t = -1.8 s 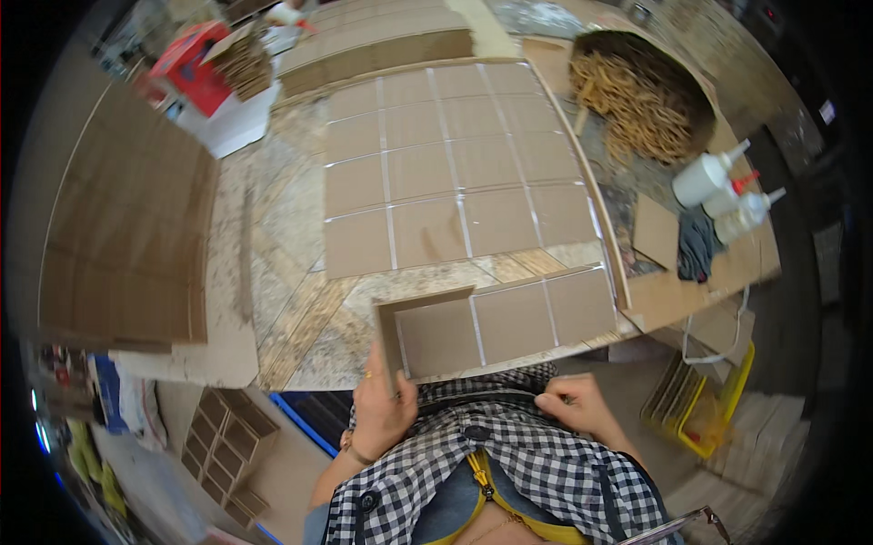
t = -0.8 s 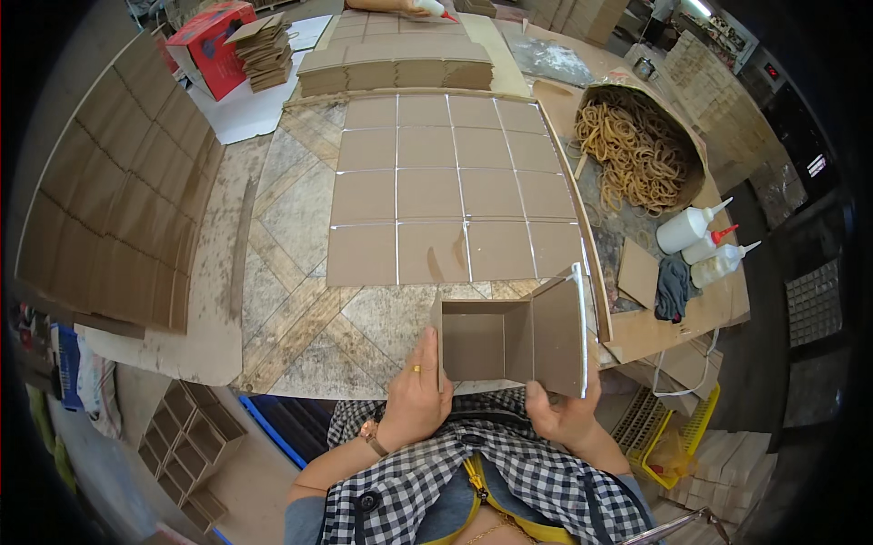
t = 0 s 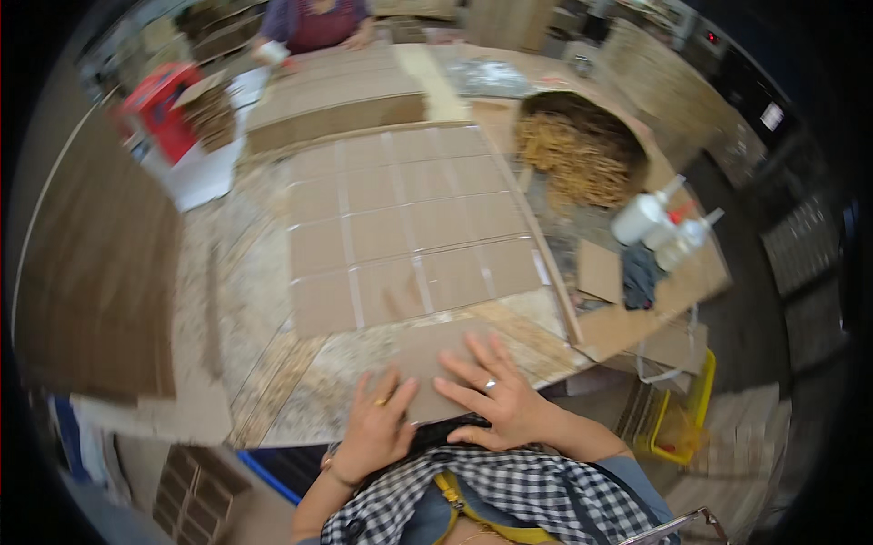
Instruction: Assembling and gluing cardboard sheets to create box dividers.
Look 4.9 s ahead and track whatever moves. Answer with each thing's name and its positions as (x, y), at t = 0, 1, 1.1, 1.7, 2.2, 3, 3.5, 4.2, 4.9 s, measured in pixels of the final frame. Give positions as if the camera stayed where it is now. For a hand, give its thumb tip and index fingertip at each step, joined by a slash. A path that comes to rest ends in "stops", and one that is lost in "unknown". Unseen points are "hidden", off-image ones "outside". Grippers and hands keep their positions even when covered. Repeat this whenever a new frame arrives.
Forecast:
brown cardboard strip folded into a box: (439, 368) (449, 379) (449, 379) (449, 379) (458, 368) (433, 382) (421, 378) (418, 378) (425, 378)
tan rubber band: hidden (414, 324) (400, 355) (444, 341) (448, 330) (420, 339) hidden hidden hidden
tan rubber band: hidden hidden hidden hidden hidden hidden hidden (550, 196) (407, 332)
left hand: (412, 428)/(412, 384) (398, 386)/(364, 342) (399, 384)/(370, 340) (385, 339)/(397, 336) (392, 343)/(389, 306) (394, 406)/(379, 345) (366, 391)/(355, 371) (384, 361)/(371, 320) (400, 352)/(397, 315)
right hand: (455, 433)/(440, 387) (451, 291)/(451, 286) (431, 322)/(431, 316) (499, 320)/(497, 307) (490, 324)/(473, 296) (482, 395)/(482, 365) (461, 323)/(456, 338) (549, 196)/(556, 195) (431, 326)/(430, 317)

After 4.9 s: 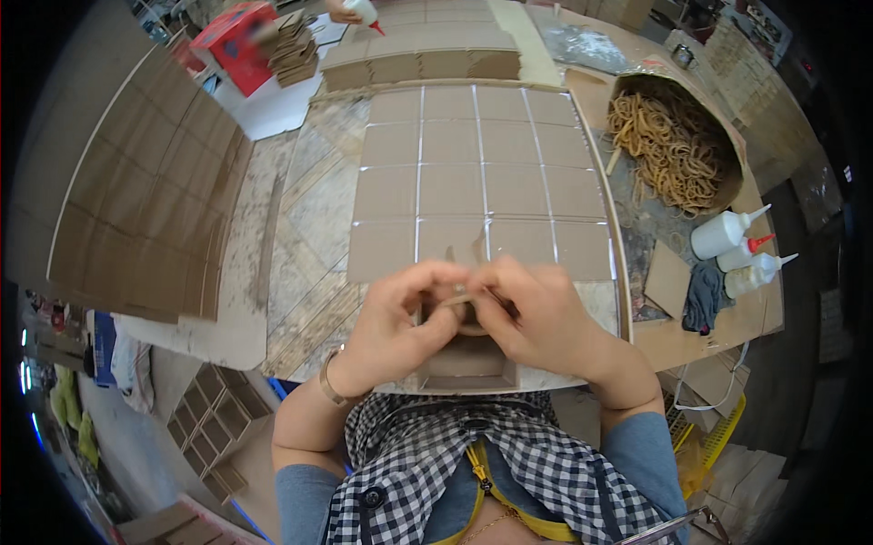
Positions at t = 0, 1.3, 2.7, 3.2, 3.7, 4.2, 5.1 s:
brown cardboard strip folded into a box: (467, 352) (468, 353) (533, 348) (505, 343) (484, 369) (479, 352) (355, 366)
blue-grey cloth: (704, 296) (704, 296) (704, 296) (705, 297) (517, 319) (526, 311) (499, 291)
tan rubber band: (460, 300) (464, 305) hidden (499, 370) (468, 383) (473, 365) hidden
left hand: (448, 318)/(453, 280) (418, 332)/(438, 298) (466, 344)/(480, 306) (465, 316)/(503, 315) (472, 329)/(488, 328) (477, 331)/(471, 318) (382, 337)/(391, 289)
right hand: (486, 298)/(486, 290) (529, 318)/(506, 294) (556, 394)/(582, 361) (714, 297)/(723, 290) (524, 345)/(535, 317) (523, 319)/(540, 295) (544, 245)/(508, 247)

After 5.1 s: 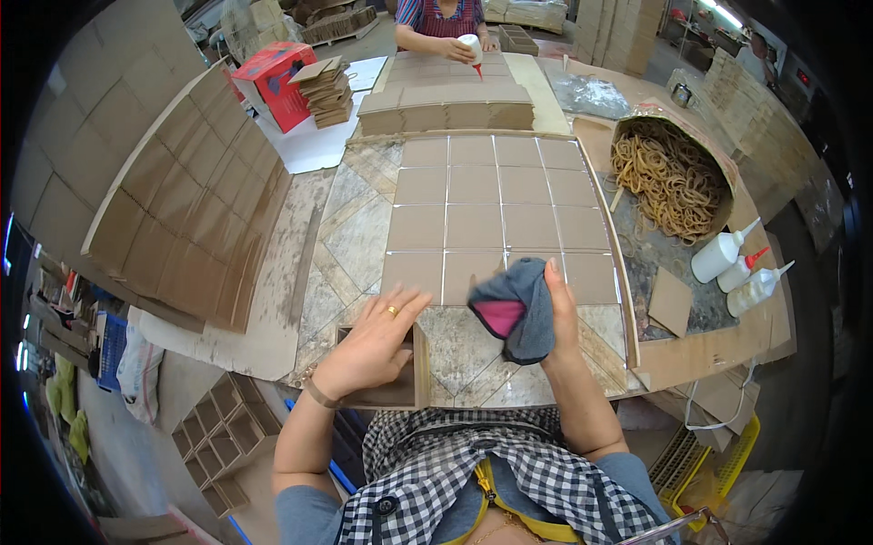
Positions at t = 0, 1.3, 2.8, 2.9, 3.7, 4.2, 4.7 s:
brown cardboard strip folded into a box: (385, 371) (422, 387) (403, 372) (403, 372) (248, 464) (241, 490) (233, 487)
blue-grey cloth: (516, 308) (620, 266) (717, 306) (710, 301) hidden hidden hidden
left hand: (410, 347)/(422, 302) (437, 392)/(453, 351) (520, 275)/(553, 253) (455, 322)/(476, 297) (280, 491)/(265, 487) (259, 498)/(253, 496) (249, 488)/(228, 485)
right hand: (553, 263)/(523, 268) (617, 254)/(623, 248) (729, 301)/(740, 295) (708, 309)/(721, 300) (541, 290)/(543, 285) (537, 314)/(538, 304) (549, 319)/(549, 312)

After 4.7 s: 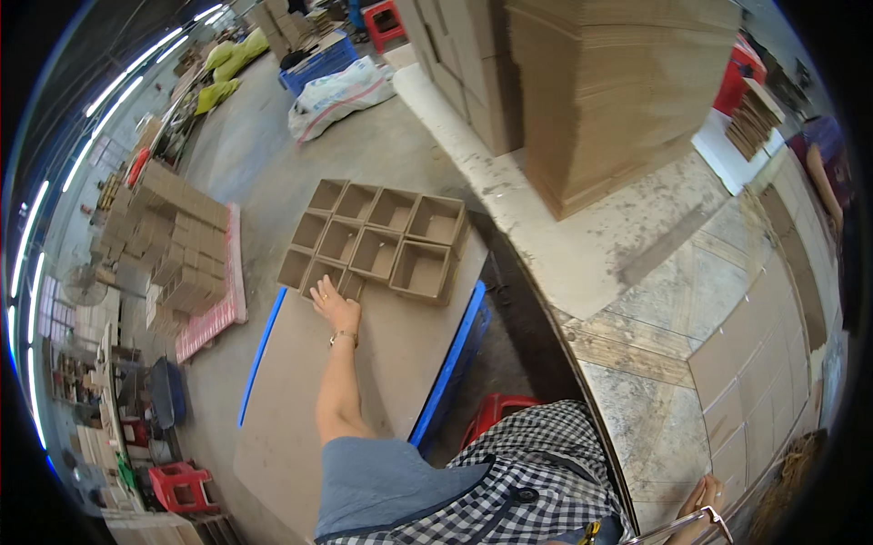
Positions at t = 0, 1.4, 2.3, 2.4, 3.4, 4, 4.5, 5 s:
brown cardboard strip folded into a box: (331, 283) (345, 300) stops
brown cardboard strip folded into a box: (720, 422) (713, 424) (627, 458) (626, 457) (647, 480) (647, 489) (676, 504) (683, 495)
square cardboard base panel: hidden (723, 542) (680, 445) (674, 442) (675, 437) (676, 447) (714, 469) (724, 472)
left hand: (345, 298)/(329, 277) (695, 347)/(692, 352) (590, 408)/(594, 408) (589, 408)/(592, 410) (624, 464)/(653, 425) (609, 458)/(649, 428) (649, 468)/(690, 444) (659, 477)/(700, 446)
right hand: (700, 484)/(704, 480) outside (669, 469)/(680, 447) (662, 468)/(672, 445) (670, 455)/(680, 446) (624, 537)/(612, 535) outside/(683, 539) (677, 533)/(714, 528)

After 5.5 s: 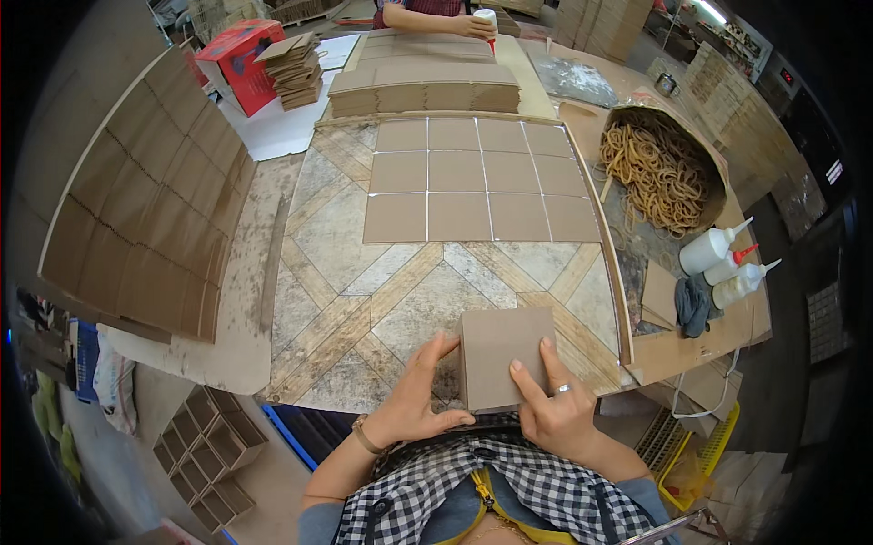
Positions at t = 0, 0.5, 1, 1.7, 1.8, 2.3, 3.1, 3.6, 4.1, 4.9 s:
brown cardboard strip folded into a box: (507, 357) (499, 361) (503, 359) (508, 366) (508, 366) (508, 366) (508, 366) (510, 340) (503, 374) (446, 351)
blue-grey cloth: (693, 305) (693, 305) (693, 305) (693, 305) (693, 305) (693, 305) (693, 305) (693, 305) (693, 305) (714, 311)
tan rubber band: hidden hidden (615, 222) (459, 329) (470, 319) (498, 327) (499, 335) (510, 333) (504, 330) (472, 296)
left hand: (474, 425)/(450, 334) (467, 424)/(464, 362) (464, 413)/(454, 340) (456, 343)/(456, 313) (442, 328)/(444, 318) (433, 325)/(432, 333) (435, 334)/(435, 329) (453, 330)/(459, 282) (449, 335)/(454, 314) (398, 381)/(383, 358)
right hand: (533, 391)/(518, 365) (608, 321)/(613, 302) (623, 219)/(627, 223) (473, 324)/(469, 311) (500, 314)/(495, 300) (556, 309)/(555, 295) (552, 315)/(550, 306) (560, 324)/(556, 288) (553, 334)/(534, 325) (717, 310)/(719, 305)

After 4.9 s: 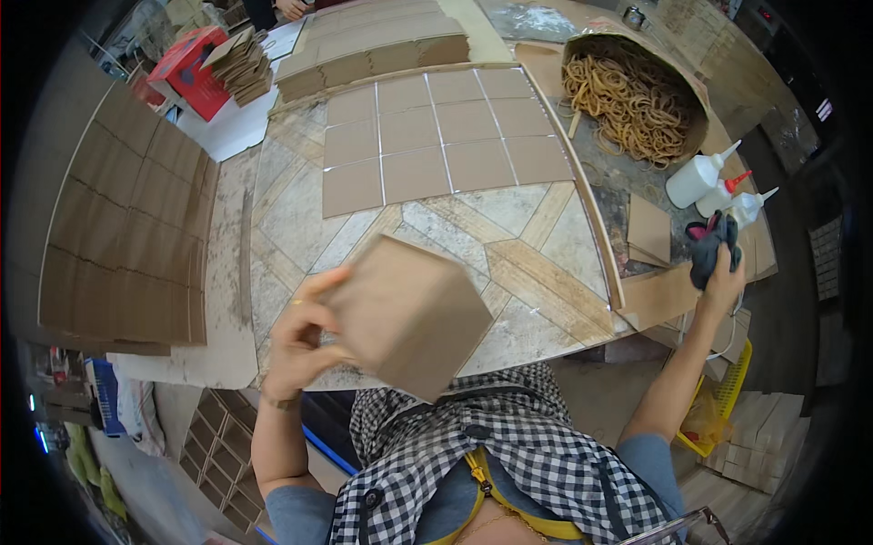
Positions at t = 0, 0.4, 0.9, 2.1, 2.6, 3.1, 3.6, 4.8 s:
brown cardboard strip folded into a box: (406, 316) (217, 382) (323, 327) (455, 283) (444, 278) (429, 290) stops
blue-grey cloth: (712, 248) (481, 288) (493, 338) (511, 321) (677, 239) (695, 243) stops
tan rubber band: (426, 255) (166, 379) (294, 288) (434, 232) hidden hidden hidden hidden
tan rubber band: hidden hidden hidden hidden hidden hidden (639, 138) (435, 340)
left hand: (361, 353)/(342, 331) (208, 423)/(204, 392) (292, 359)/(282, 344) (416, 293)/(394, 294) (382, 273)/(399, 268) (376, 311)/(376, 305) (359, 313)/(358, 305) (358, 345)/(358, 319)
right hand: (715, 247)/(717, 241) (463, 302)/(473, 262) (499, 351)/(490, 328) (539, 351)/(523, 320) (687, 254)/(692, 235) (641, 178)/(644, 177) (637, 139)/(638, 142) (532, 302)/(532, 285)

